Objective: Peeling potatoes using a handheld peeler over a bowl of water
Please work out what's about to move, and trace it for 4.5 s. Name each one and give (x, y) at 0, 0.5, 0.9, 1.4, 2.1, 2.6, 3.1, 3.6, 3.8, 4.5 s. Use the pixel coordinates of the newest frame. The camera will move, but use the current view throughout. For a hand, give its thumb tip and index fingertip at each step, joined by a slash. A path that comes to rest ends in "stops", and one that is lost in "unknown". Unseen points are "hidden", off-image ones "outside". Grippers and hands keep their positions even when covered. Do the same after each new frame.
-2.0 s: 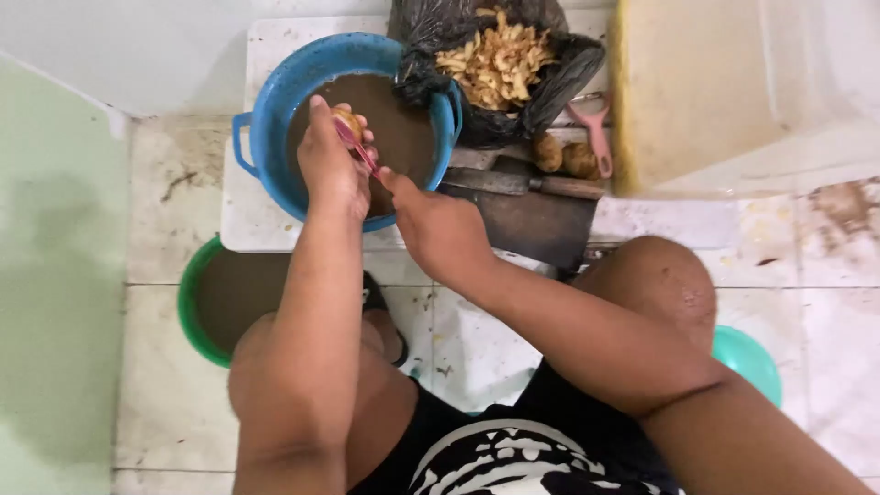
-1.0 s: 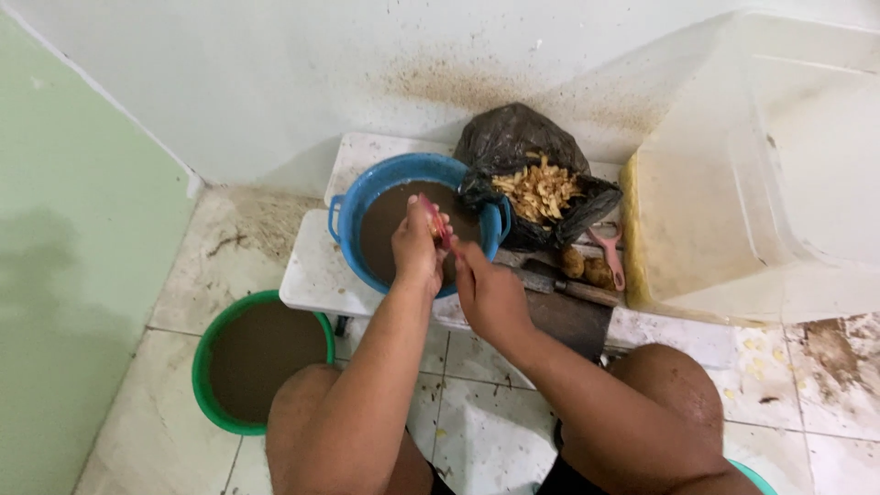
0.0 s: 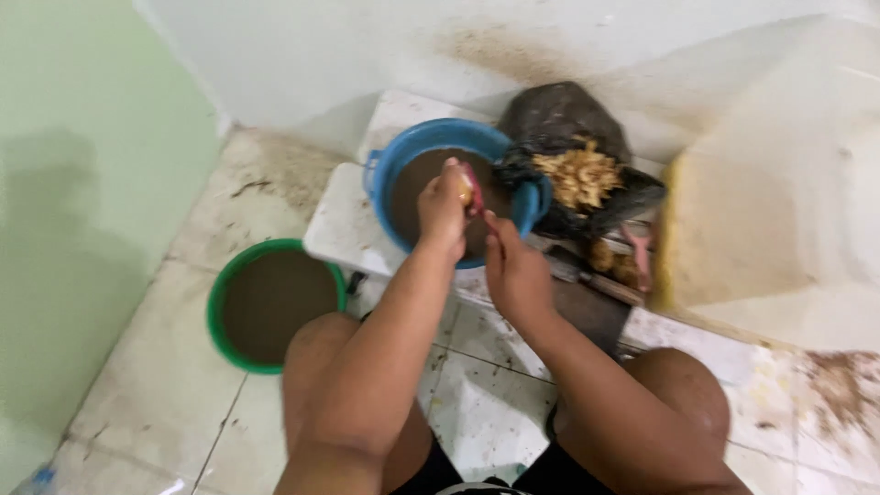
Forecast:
small brown potato: (465, 193) (471, 191) (468, 190) (447, 161) (439, 180) (442, 178) (441, 185) hidden hidden hidden
pink-red toothbrush: (481, 206) (485, 206) (484, 206) (487, 217) (492, 232) (494, 230) (490, 228) (490, 222) (490, 227) (480, 214)
left hand: (455, 159)/(470, 181) (462, 161)/(475, 180) (451, 155)/(468, 172) (441, 150)/(443, 154) (440, 158)/(440, 164) (433, 154)/(449, 159) (435, 168)/(438, 163) (445, 174)/(441, 166) (453, 179)/(440, 170) (452, 162)/(467, 176)
right hand: (492, 243)/(486, 220) (499, 238)/(488, 220) (496, 244)/(488, 221) (515, 257)/(506, 265) (510, 261)/(492, 240) (505, 252)/(496, 247) (501, 243)/(495, 241) (505, 243)/(497, 234) (504, 247)/(497, 238) (497, 239)/(486, 213)

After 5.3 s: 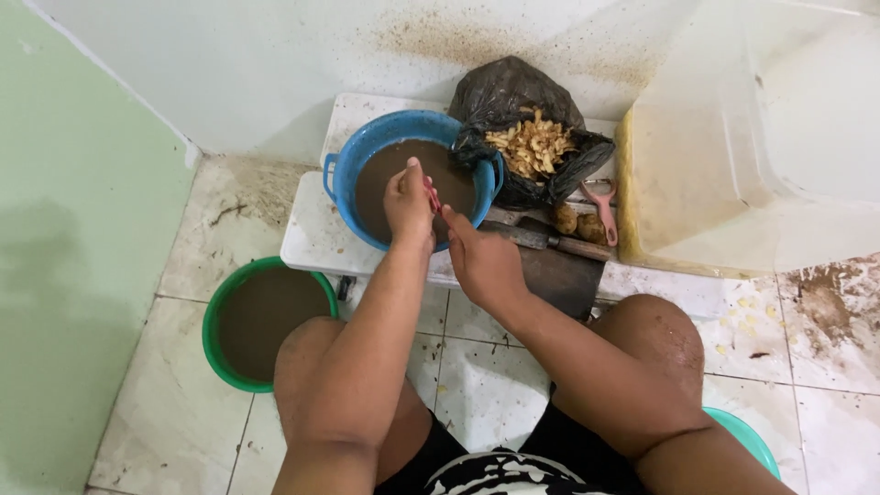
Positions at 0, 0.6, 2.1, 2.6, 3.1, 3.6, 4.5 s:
small brown potato: hidden hidden (384, 165) (391, 181) (397, 182) (390, 180) (403, 182)
pink-red toothbrush: (437, 205) (432, 203) (438, 213) (417, 205) (426, 196) (423, 198) (417, 208)
left hand: (414, 160)/(422, 173) (397, 163)/(425, 171) (369, 143)/(384, 153) (375, 158)/(380, 162) (386, 165)/(391, 169) (378, 172)/(391, 171) (385, 168)/(394, 169)
right hand: (457, 236)/(444, 210) (452, 238)/(442, 215) (458, 223)/(445, 218) (441, 238)/(426, 216) (442, 232)/(430, 207) (437, 230)/(428, 212) (429, 234)/(422, 218)

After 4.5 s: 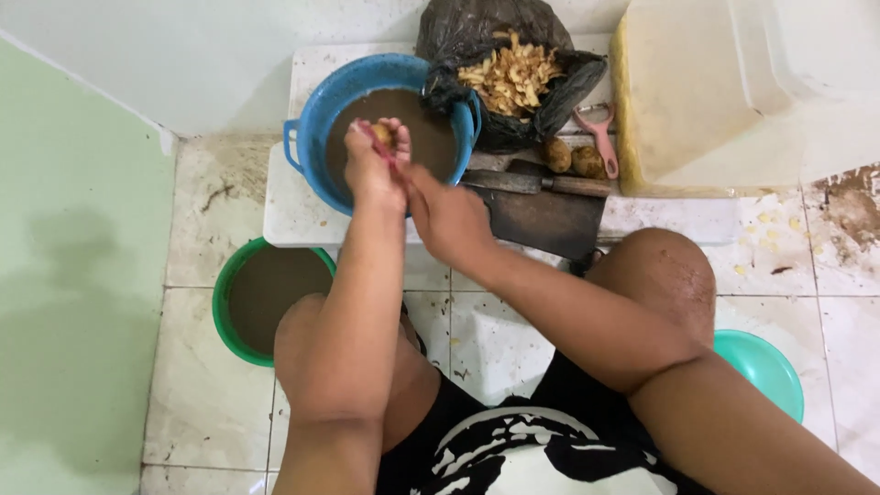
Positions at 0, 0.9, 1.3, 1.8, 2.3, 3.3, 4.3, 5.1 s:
small brown potato: (381, 135) (351, 123) (354, 129) (382, 133) hidden hidden (377, 133) (344, 124)
pink-red toothbrush: (392, 164) (397, 153) (381, 161) (400, 141) (391, 162) (401, 145) (400, 145) (417, 175)
left hand: (358, 123)/(369, 121) (324, 105)/(354, 108) (334, 111)/(359, 115) (363, 113)/(382, 119) (345, 114)/(369, 119) (371, 110)/(391, 115) (360, 103)/(378, 110) (314, 108)/(334, 109)
right hand: (409, 192)/(400, 174) (432, 170)/(406, 149) (412, 197)/(393, 173) (421, 178)/(408, 155) (415, 204)/(404, 180) (422, 185)/(412, 159) (421, 183)/(408, 160) (436, 181)/(428, 183)

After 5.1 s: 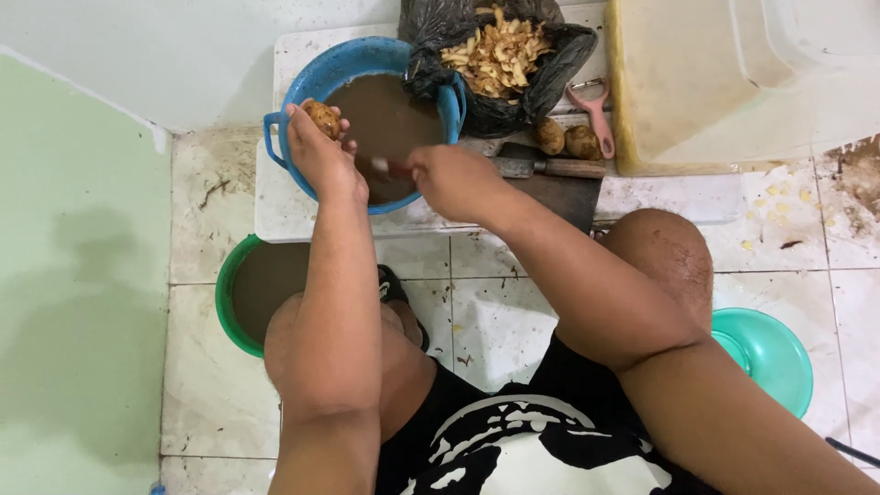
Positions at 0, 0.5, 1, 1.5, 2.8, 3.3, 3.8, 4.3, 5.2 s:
small brown potato: (322, 120) (346, 132) (365, 130) (357, 125) (357, 129) (356, 132) (324, 123) (341, 129) (331, 130)
pink-red toothbrush: (399, 169) (370, 146) (373, 139) (372, 150) (375, 160) (386, 145) (393, 152) (360, 160) (356, 166)
left hand: (289, 104)/(312, 104) (312, 106)/(329, 112) (328, 105)/(349, 109) (324, 110)/(353, 104) (324, 105)/(349, 112) (328, 105)/(351, 110) (302, 105)/(312, 99) (312, 115)/(330, 112) (299, 116)/(324, 113)
right hand: (418, 174)/(410, 176) (400, 185)/(386, 158) (396, 171)/(390, 153) (399, 194)/(392, 184) (400, 197)/(392, 178) (411, 178)/(399, 160) (411, 163)/(411, 162) (393, 202)/(383, 183) (395, 214)/(380, 194)

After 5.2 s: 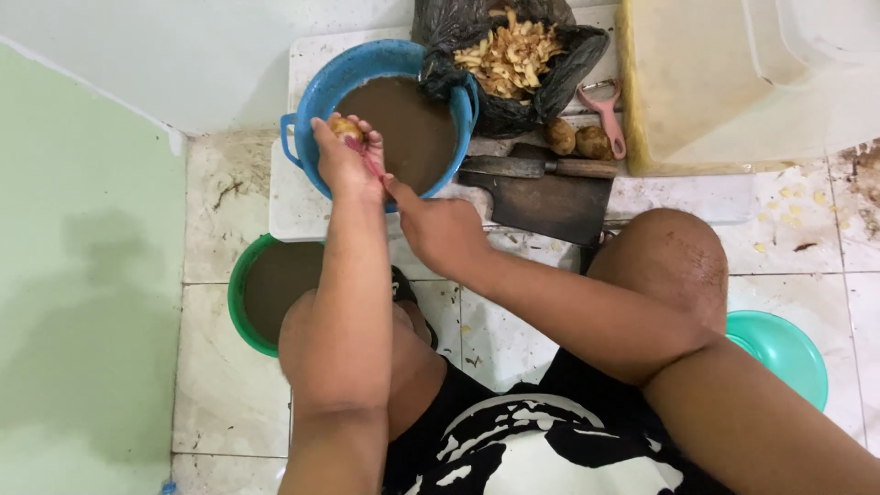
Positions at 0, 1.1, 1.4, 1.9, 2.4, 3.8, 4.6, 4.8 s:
small brown potato: (345, 131) (363, 129) (373, 134) (361, 127) (354, 127) (312, 122) (341, 128) (350, 132)
pink-red toothbrush: (371, 165) (391, 140) (392, 139) (383, 157) (387, 149) (406, 173) (379, 150) (384, 147)
left hand: (315, 117)/(338, 114) (337, 112)/(359, 103) (350, 113)/(375, 107) (332, 112)/(358, 106) (326, 110)/(350, 103) (289, 108)/(297, 100) (315, 110)/(345, 112) (325, 120)/(359, 120)
right hand: (409, 212)/(394, 192) (416, 176)/(405, 154) (415, 178)/(404, 159) (406, 196)/(405, 188) (415, 198)/(404, 168) (420, 194)/(425, 191) (405, 185)/(388, 161) (407, 184)/(393, 156)

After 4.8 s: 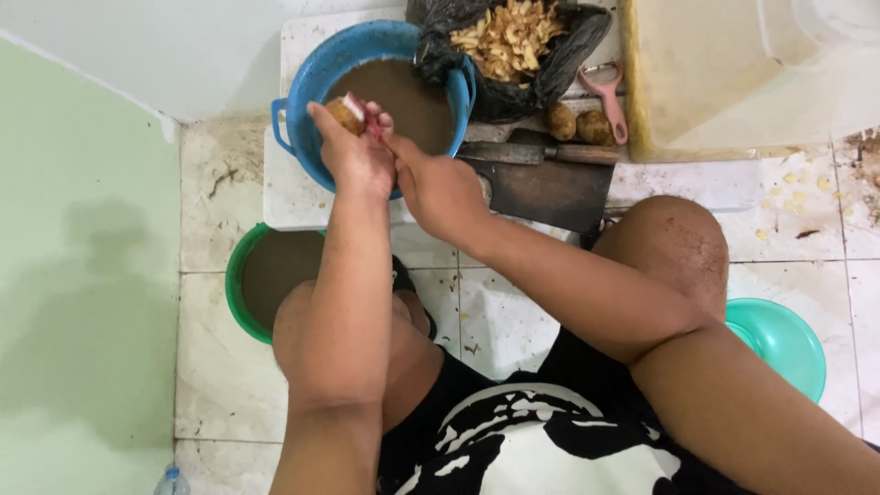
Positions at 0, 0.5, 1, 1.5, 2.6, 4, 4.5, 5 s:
small brown potato: (342, 117) (338, 117) (339, 116) (349, 118) (350, 86) (325, 109) (350, 113) (342, 108)
pink-red toothbrush: (377, 132) (378, 146) (378, 147) (384, 142) (406, 152) (374, 136) (377, 119) (365, 142)
left hand: (316, 104)/(352, 105) (307, 111)/(343, 105) (312, 112)/(347, 104) (324, 110)/(353, 108) (348, 82)/(354, 69) (296, 96)/(330, 98) (324, 97)/(356, 96) (315, 93)/(334, 93)
right hand: (401, 171)/(387, 142) (402, 191)/(389, 162) (401, 192)/(388, 164) (399, 169)/(385, 146) (423, 159)/(403, 154) (401, 164)/(385, 133) (404, 159)/(389, 123) (405, 190)/(385, 155)

